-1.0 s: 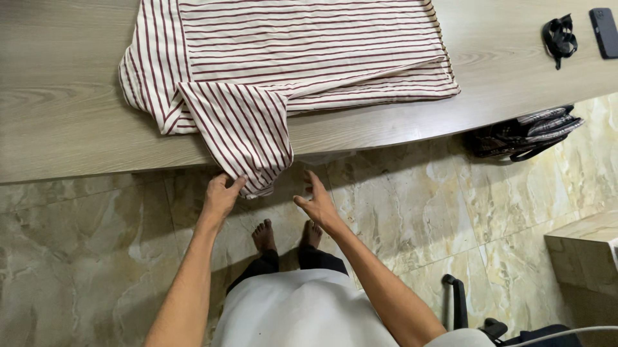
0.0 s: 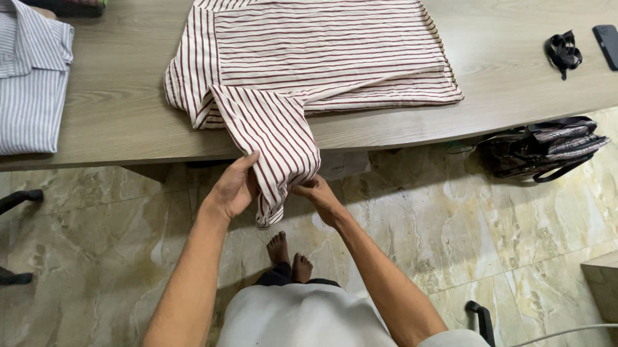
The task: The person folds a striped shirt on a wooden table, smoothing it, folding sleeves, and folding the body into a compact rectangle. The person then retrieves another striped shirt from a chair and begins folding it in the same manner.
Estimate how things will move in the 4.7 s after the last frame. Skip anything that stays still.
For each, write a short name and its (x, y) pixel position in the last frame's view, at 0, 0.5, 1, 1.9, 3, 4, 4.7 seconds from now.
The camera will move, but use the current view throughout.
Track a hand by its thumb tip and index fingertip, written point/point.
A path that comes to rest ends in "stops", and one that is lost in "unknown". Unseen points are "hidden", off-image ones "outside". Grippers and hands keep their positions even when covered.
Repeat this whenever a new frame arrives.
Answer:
white shirt with maroon stripes: (301, 75) (302, 74) (307, 72) (317, 68) (327, 78) (292, 56) (289, 51)
left hand: (258, 150)/(271, 149) (232, 149)/(251, 147) (299, 224)/(296, 212) (287, 232)/(273, 221) (255, 230)/(250, 225) (200, 109)/(194, 101) (194, 95)/(182, 92)
right hand: (292, 189)/(293, 176) (292, 193)/(287, 196) (321, 160)/(306, 160) (314, 236)/(324, 214) (442, 25)/(447, 11) (378, 133)/(371, 128) (454, 89)/(460, 81)

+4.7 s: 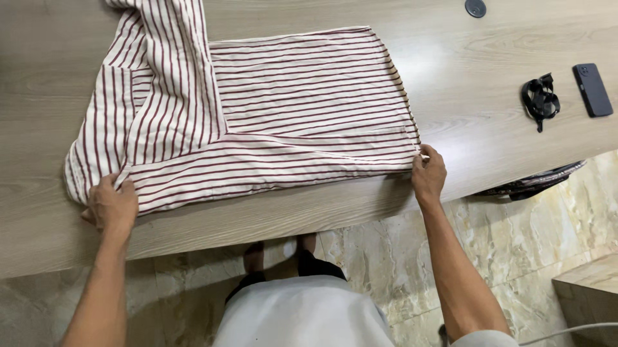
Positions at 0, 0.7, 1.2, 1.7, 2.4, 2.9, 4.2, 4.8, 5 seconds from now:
white shirt with maroon stripes: (237, 118) (223, 122) (230, 122) (229, 127) (229, 127) (229, 127) (224, 121) stops
left hand: (127, 182)/(113, 176) (103, 193)/(100, 200) (120, 199)/(113, 210) (194, 176)/(185, 155) (185, 197)/(160, 172) (132, 202)/(105, 188) (245, 150)/(240, 139) (264, 160)/(252, 137) (275, 166)/(262, 145)
right hand: (417, 154)/(423, 144) (398, 119)/(399, 122) (398, 116)/(403, 115) (338, 141)/(341, 123) (337, 153)/(342, 127) (383, 142)/(392, 122) (392, 113)/(392, 110) (356, 120)/(362, 100) (287, 158)/(287, 135)

